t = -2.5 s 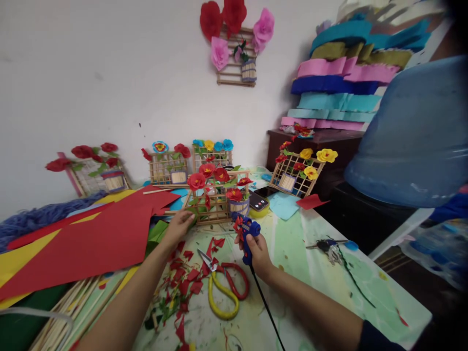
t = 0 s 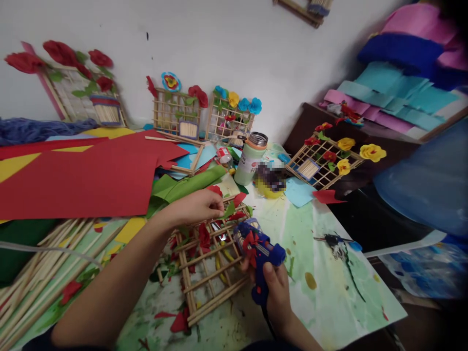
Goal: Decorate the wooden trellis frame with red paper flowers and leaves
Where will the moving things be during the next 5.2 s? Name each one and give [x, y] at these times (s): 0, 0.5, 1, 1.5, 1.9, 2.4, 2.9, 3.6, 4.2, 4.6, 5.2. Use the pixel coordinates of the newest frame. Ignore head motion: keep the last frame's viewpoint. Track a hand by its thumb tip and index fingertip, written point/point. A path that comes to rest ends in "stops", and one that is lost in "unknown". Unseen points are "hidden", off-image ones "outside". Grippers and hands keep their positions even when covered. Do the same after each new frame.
blue hot glue gun: [260, 253] [253, 253] [247, 253] [250, 255] [250, 254] [250, 255] [250, 255] [252, 255] [262, 260] stops
green paper leaf: [229, 210] [227, 208] [228, 205] [228, 210] [228, 211] [227, 213] [228, 206] [228, 214] [220, 225] [221, 225] [223, 227]
left hand: [222, 214]/[221, 218] [222, 215]/[222, 216] [222, 214]/[227, 217] [224, 215]/[229, 209] [224, 216]/[227, 213] [224, 215]/[226, 215] [222, 214]/[227, 217] [225, 217]/[231, 214] [228, 222]/[229, 223] [227, 223]/[231, 217] [233, 222]/[236, 212]
right hand: [263, 261]/[248, 255] [254, 264]/[242, 267] [245, 261]/[243, 274] [246, 264]/[248, 279] [248, 262]/[246, 278] [247, 262]/[245, 280] [246, 262]/[246, 281] [248, 263]/[248, 278] [262, 272]/[255, 279] stops

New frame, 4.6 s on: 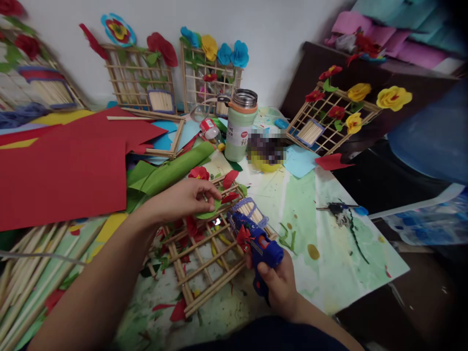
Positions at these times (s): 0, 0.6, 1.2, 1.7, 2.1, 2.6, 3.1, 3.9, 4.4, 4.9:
blue hot glue gun: [259, 246] [259, 246] [259, 247] [259, 248] [258, 249] [256, 249] [255, 249] [248, 269] [288, 230] [288, 225]
right hand: [258, 263]/[254, 268] [258, 265]/[254, 266] [259, 266]/[253, 266] [259, 266]/[252, 267] [258, 268]/[250, 265] [258, 269]/[250, 266] [255, 267]/[251, 270] [255, 288]/[249, 267] [288, 243]/[293, 235] [228, 214]/[227, 215]

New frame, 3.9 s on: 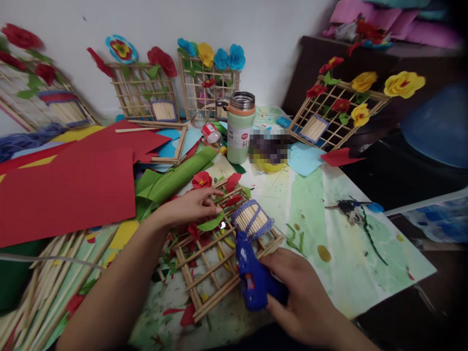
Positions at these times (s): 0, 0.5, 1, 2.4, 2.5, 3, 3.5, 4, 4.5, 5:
blue hot glue gun: [253, 273] [295, 231] stops
green paper leaf: [211, 223] [212, 223] [214, 223] [216, 217] [216, 217] [217, 217] [223, 213] [214, 217] stops
left hand: [224, 213]/[226, 199] [221, 218]/[227, 200] [223, 217]/[231, 203] [220, 214]/[226, 192] [219, 215]/[226, 193] [219, 218]/[230, 197] [221, 220]/[228, 196] [214, 200]/[220, 191] [208, 216]/[210, 205] [198, 214]/[202, 203]
right hand: [260, 293]/[254, 272] [296, 245]/[301, 237] [232, 217]/[231, 218] [230, 216]/[230, 221] [230, 216]/[230, 221] [230, 217]/[228, 220] [230, 216]/[229, 220] [229, 216]/[231, 218] [223, 217]/[226, 215] [231, 197]/[236, 199]

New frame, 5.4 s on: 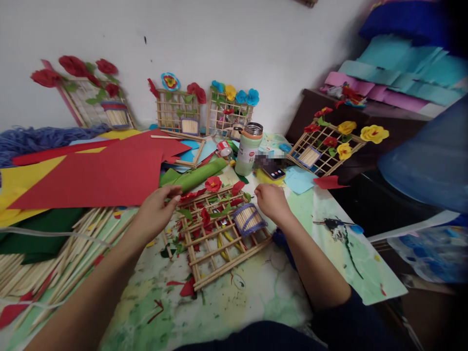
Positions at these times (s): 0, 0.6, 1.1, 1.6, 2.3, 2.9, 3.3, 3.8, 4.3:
left hand: [182, 196]/[182, 189] [195, 218]/[195, 205] [217, 218]/[216, 210] [208, 218]/[210, 218] [208, 219]/[212, 220] [207, 219]/[213, 220] [217, 215]/[213, 213] [221, 217]/[219, 216] [216, 214]/[215, 220]
right hand: [257, 191]/[257, 195] [239, 203]/[238, 198] [217, 213]/[217, 213] [220, 210]/[219, 213] [219, 205]/[222, 208] [220, 207]/[219, 207] [231, 210]/[229, 209] [226, 212]/[228, 214] [225, 213]/[226, 214]

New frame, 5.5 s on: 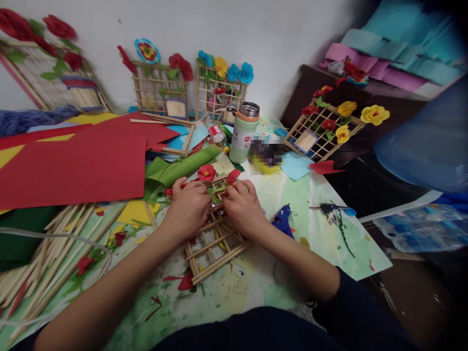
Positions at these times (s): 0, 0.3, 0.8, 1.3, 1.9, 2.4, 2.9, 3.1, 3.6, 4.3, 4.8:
green paper leaf: [215, 196] [215, 196] [212, 193] [213, 191] [221, 191] [231, 191] [225, 204] [227, 208] [237, 244] [220, 217] [226, 185]
left hand: [209, 202]/[211, 209] [209, 203]/[212, 211] [209, 203]/[211, 211] [208, 203]/[210, 211] [205, 204]/[207, 209] [214, 206]/[213, 207] [221, 206]/[219, 212] [224, 220]/[219, 219] [231, 259]/[225, 253] [219, 228]/[211, 225] [225, 192]/[217, 191]
right hand: [224, 203]/[225, 205] [224, 205]/[224, 203] [219, 200]/[217, 202] [220, 202]/[218, 204] [215, 210]/[215, 211] [229, 195]/[234, 200] [224, 209]/[229, 211] [224, 220]/[228, 223] [230, 251]/[230, 254] [286, 236]/[293, 222] [286, 232]/[291, 219]

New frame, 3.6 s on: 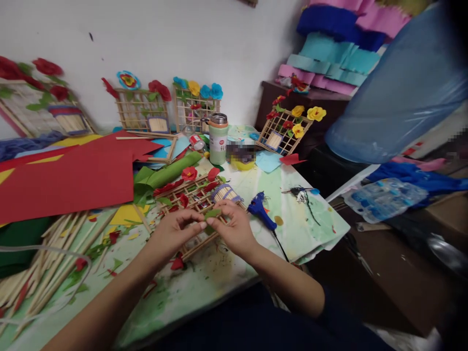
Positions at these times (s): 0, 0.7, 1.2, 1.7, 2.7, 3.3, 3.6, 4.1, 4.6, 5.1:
blue hot glue gun: [260, 210] [259, 207] [258, 205] [258, 204] [258, 204] [258, 204] [257, 202] [259, 206] [260, 226] [229, 229]
green paper leaf: [213, 214] [200, 199] [205, 178] [199, 178] [195, 177] [204, 182] [201, 173] [192, 169] [192, 202] [193, 206]
left hand: [208, 224]/[205, 223] [199, 206]/[194, 207] [204, 183]/[198, 184] [195, 183]/[192, 183] [191, 183]/[190, 184] [199, 187]/[197, 189] [200, 179]/[196, 180] [198, 178]/[190, 176] [199, 202]/[198, 202] [203, 205]/[200, 205]
right hand: [207, 218]/[207, 220] [261, 214]/[266, 203] [260, 211]/[263, 200] [212, 189]/[210, 193] [204, 195]/[203, 200] [219, 187]/[221, 195] [253, 206]/[260, 199] [261, 213]/[264, 210] [262, 240]/[248, 224] [233, 249]/[228, 241]

